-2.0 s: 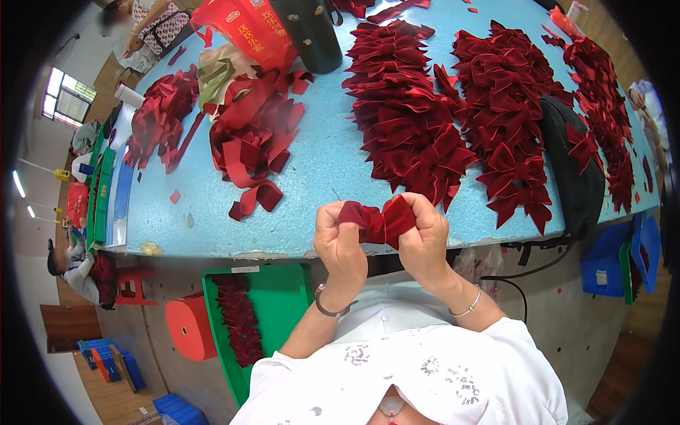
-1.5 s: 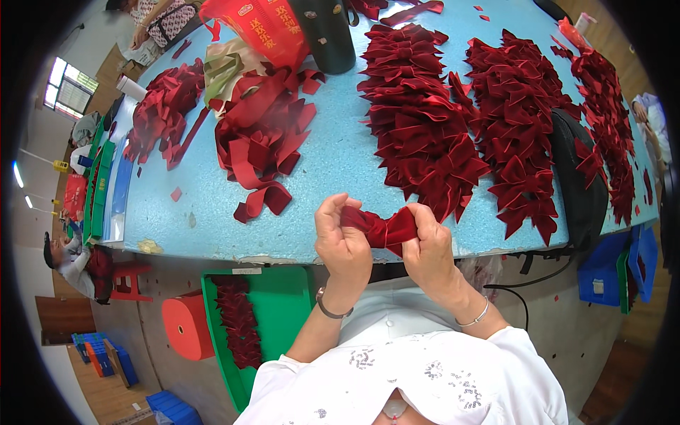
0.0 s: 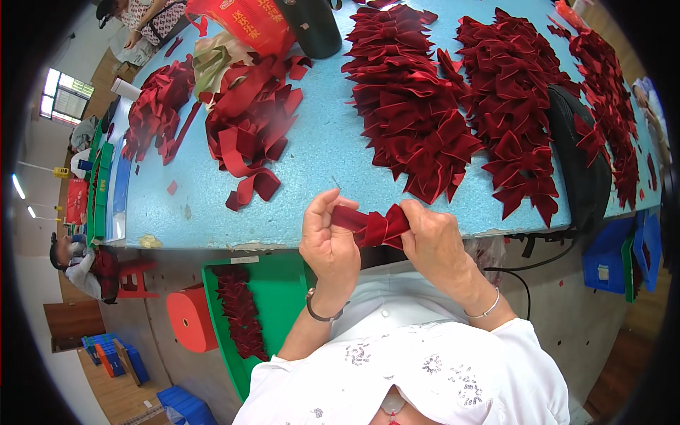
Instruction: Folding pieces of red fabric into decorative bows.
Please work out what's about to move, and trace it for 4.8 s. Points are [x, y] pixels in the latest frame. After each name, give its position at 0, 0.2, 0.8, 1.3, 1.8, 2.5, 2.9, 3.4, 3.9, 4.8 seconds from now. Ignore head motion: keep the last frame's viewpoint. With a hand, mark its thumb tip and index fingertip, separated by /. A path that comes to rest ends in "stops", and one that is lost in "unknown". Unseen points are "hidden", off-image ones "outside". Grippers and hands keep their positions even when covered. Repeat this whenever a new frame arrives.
dark red velvet bow: [375, 228] [379, 231] [377, 235] [381, 235] [379, 233] [383, 234] [378, 239] [375, 242] [369, 240] [379, 265]
left hand: [348, 209]/[332, 190] [357, 211]/[348, 186] [350, 208]/[367, 225] [357, 215]/[368, 215] [345, 218]/[343, 199] [358, 227]/[362, 213] [352, 220]/[351, 212] [344, 225]/[342, 213] [344, 236]/[344, 218] [360, 264]/[368, 237]
right hand: [417, 227]/[405, 206] [419, 225]/[406, 204] [416, 226]/[403, 204] [414, 227]/[404, 211] [420, 233]/[412, 215] [413, 218]/[408, 200] [410, 216]/[401, 203] [414, 226]/[400, 208] [410, 225]/[397, 205] [383, 231]/[385, 226]

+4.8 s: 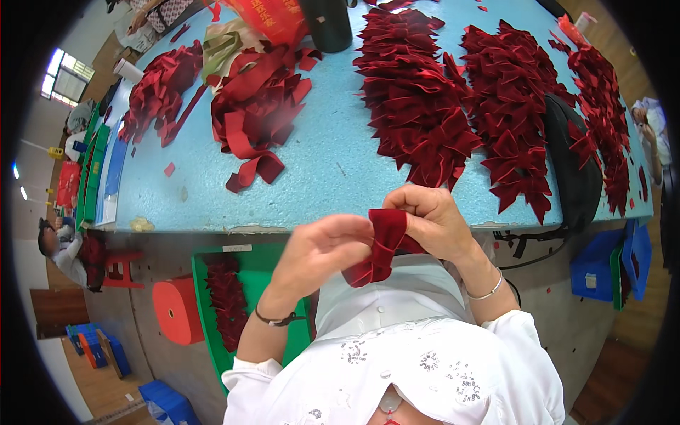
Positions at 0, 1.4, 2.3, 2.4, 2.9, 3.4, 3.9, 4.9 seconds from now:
dark red velvet bow: [381, 249] [366, 233] [370, 233] [370, 234] [361, 220] [365, 225] [377, 245] [356, 209]
left hand: [363, 247]/[370, 222] [372, 235]/[377, 235] [378, 230]/[386, 239] [376, 230]/[385, 239] [359, 223]/[372, 216] [365, 220]/[371, 207] [383, 234]/[388, 234] [364, 218]/[362, 199]
right hand: [387, 215]/[388, 212] [361, 192]/[366, 199] [360, 205]/[362, 202] [358, 202]/[360, 201] [389, 192]/[383, 192] [386, 208]/[388, 203] [375, 212]/[377, 205] [388, 219]/[397, 218]

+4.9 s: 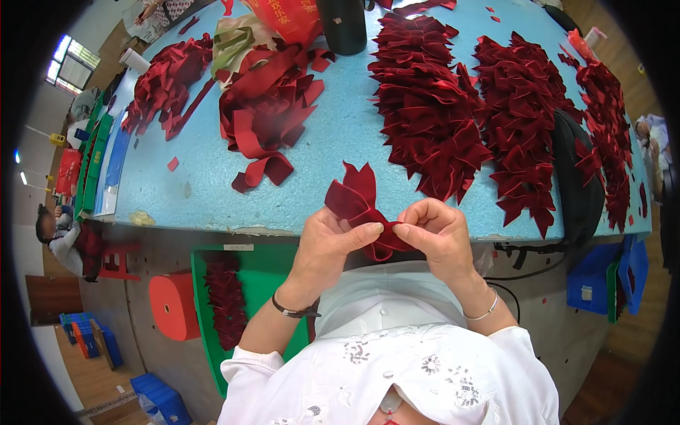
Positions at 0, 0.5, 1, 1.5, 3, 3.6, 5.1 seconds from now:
dark red velvet bow: [367, 217] [362, 213] [360, 202] [369, 209] [396, 195] [393, 199] [399, 203]
left hand: [375, 227]/[374, 207] [369, 221]/[369, 211] [365, 202]/[369, 198] [364, 213]/[372, 205] [377, 232]/[377, 222] [389, 235]/[396, 227] [383, 238]/[387, 226]
right hand: [398, 228]/[407, 228] [402, 208]/[410, 206] [390, 243]/[390, 230] [409, 226]/[397, 227] [411, 223]/[394, 219] [416, 221]/[405, 218] [426, 218]/[418, 215]

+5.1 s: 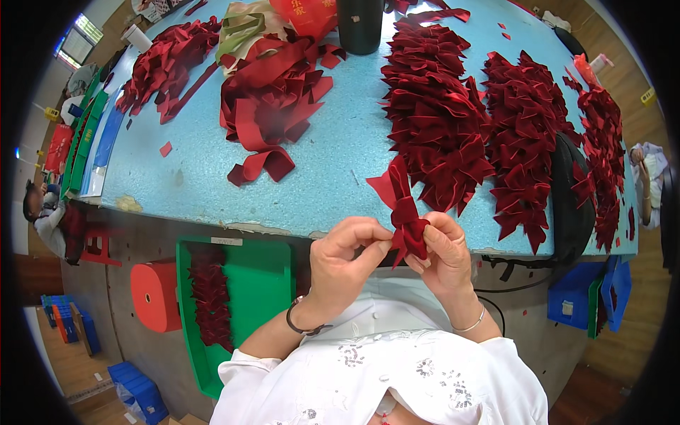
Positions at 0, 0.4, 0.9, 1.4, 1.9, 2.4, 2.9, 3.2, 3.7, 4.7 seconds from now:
dark red velvet bow: [405, 211] [401, 213] [390, 209] [397, 209] [387, 212] [385, 214] [403, 216] [397, 217] [396, 207] [402, 235]
left hand: [385, 244]/[390, 233] [391, 241]/[395, 234] [384, 233]/[382, 237] [395, 237]/[401, 227] [389, 237]/[385, 231] [381, 233]/[374, 244] [387, 229]/[387, 231] [383, 229]/[381, 228] [383, 216]/[375, 216] [390, 227]/[358, 215]
right hand: [430, 228]/[423, 225] [413, 237]/[407, 235] [408, 228]/[406, 228] [414, 224]/[409, 230] [410, 226]/[406, 231] [406, 228]/[400, 228] [412, 228]/[410, 233] [410, 222]/[409, 230] [415, 210]/[412, 223] [403, 198]/[407, 208]

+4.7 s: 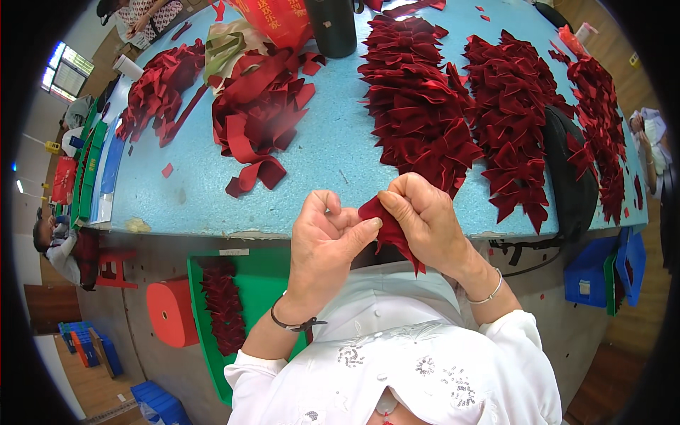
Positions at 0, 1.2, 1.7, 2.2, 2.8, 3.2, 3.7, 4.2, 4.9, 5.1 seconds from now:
dark red velvet bow: [389, 225] [391, 213] [395, 203] [378, 192] [397, 236] [400, 217] [391, 219] [399, 215] [395, 222] [394, 222]
left hand: [375, 219]/[342, 210] [384, 238]/[359, 215] [373, 229]/[346, 196] [368, 228]/[370, 208] [352, 232]/[356, 225] [351, 211]/[358, 202] [357, 211]/[358, 190] [348, 205]/[345, 187] [363, 200]/[362, 193] [374, 214]/[370, 205]
right hand: [387, 190]/[393, 199] [390, 178]/[392, 192] [412, 180]/[414, 186] [389, 223]/[401, 220] [399, 245]/[405, 209] [391, 228]/[401, 202] [390, 227]/[393, 202] [399, 220]/[396, 207] [397, 226]/[393, 212] [395, 228]/[392, 214]

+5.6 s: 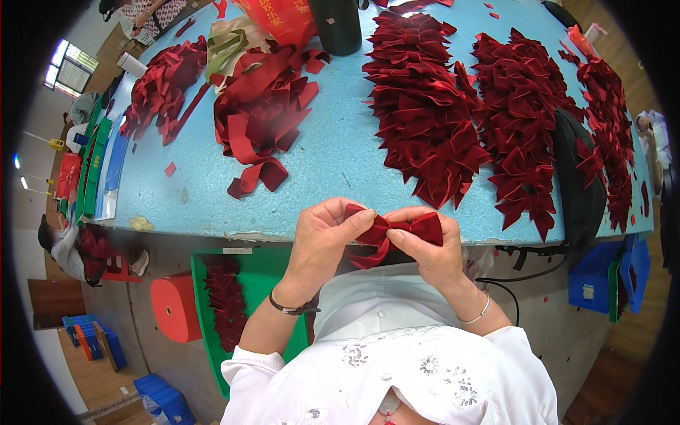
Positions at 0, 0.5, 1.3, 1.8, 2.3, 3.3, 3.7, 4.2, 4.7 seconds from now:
dark red velvet bow: [391, 231] [386, 221] [375, 226] [376, 221] [376, 220] [375, 222] [384, 227] [390, 227] [394, 226]
left hand: [368, 214]/[369, 212] [378, 232]/[374, 216] [360, 213]/[361, 219] [359, 212]/[358, 214] [359, 210]/[358, 215] [356, 205]/[359, 221] [368, 210]/[367, 228] [375, 212]/[372, 231] [379, 209]/[375, 227]
right hand: [397, 234]/[391, 222] [402, 210]/[391, 212] [402, 218]/[392, 207] [416, 222]/[411, 200] [419, 222]/[414, 201] [414, 238]/[410, 228] [419, 231]/[422, 218] [434, 226]/[423, 220] [427, 242]/[423, 233]

